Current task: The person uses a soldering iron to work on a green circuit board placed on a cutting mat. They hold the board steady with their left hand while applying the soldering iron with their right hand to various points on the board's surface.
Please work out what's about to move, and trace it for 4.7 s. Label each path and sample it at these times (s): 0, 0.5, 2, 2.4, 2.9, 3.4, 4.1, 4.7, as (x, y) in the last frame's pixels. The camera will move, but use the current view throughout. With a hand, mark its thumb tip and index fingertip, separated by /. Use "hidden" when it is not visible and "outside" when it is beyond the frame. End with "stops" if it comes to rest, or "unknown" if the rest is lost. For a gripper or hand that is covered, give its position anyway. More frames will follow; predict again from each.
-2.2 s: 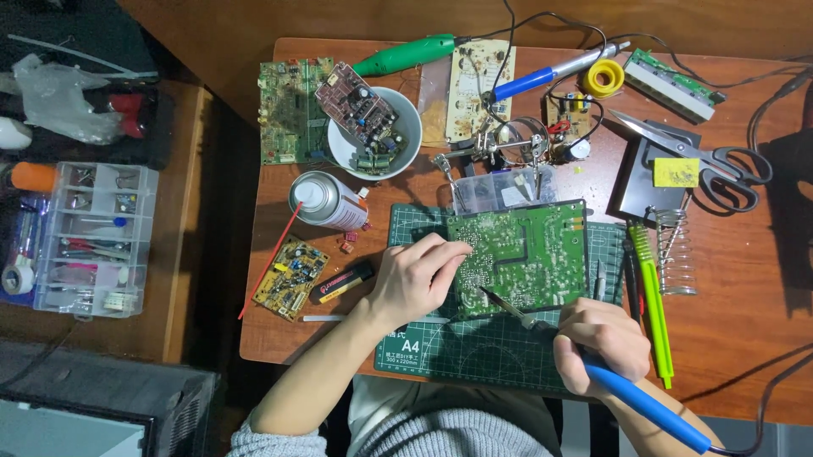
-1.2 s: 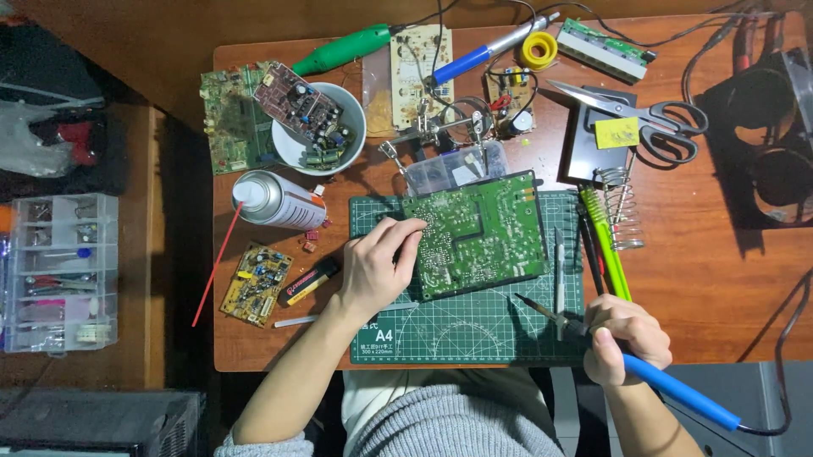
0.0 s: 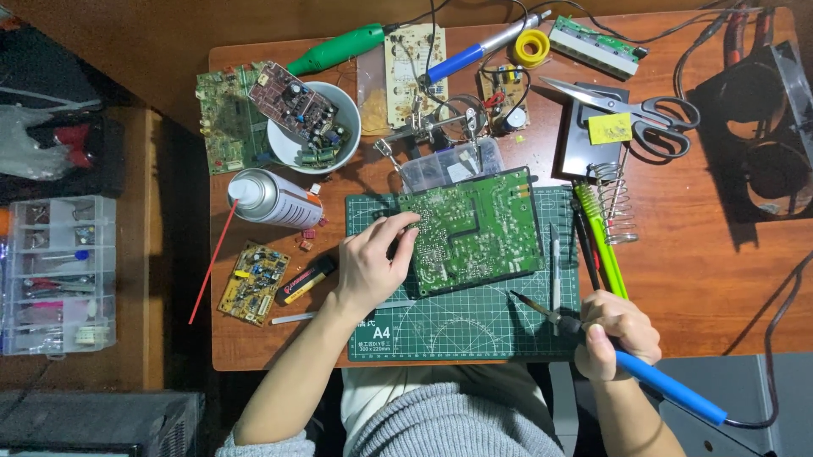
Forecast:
blue-handled soldering iron: (622, 359) (583, 341) (539, 311) (562, 292) (550, 298) (554, 300) (551, 299) (546, 299)
right hand: (592, 324)/(598, 342) (547, 311)/(550, 319) (506, 297)/(506, 289) (528, 277)/(521, 278) (512, 280)/(513, 283) (520, 280)/(518, 283) (514, 279)/(515, 285) (513, 280)/(508, 282)

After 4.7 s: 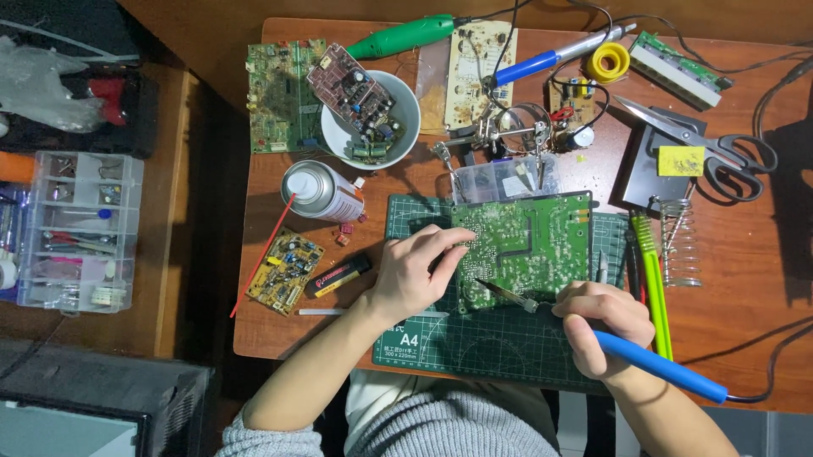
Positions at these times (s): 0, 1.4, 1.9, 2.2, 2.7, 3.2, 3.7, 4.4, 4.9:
blue-handled soldering iron: (605, 341) (598, 353) stops
right hand: (571, 316)/(562, 315) (557, 321)/(556, 326) stops

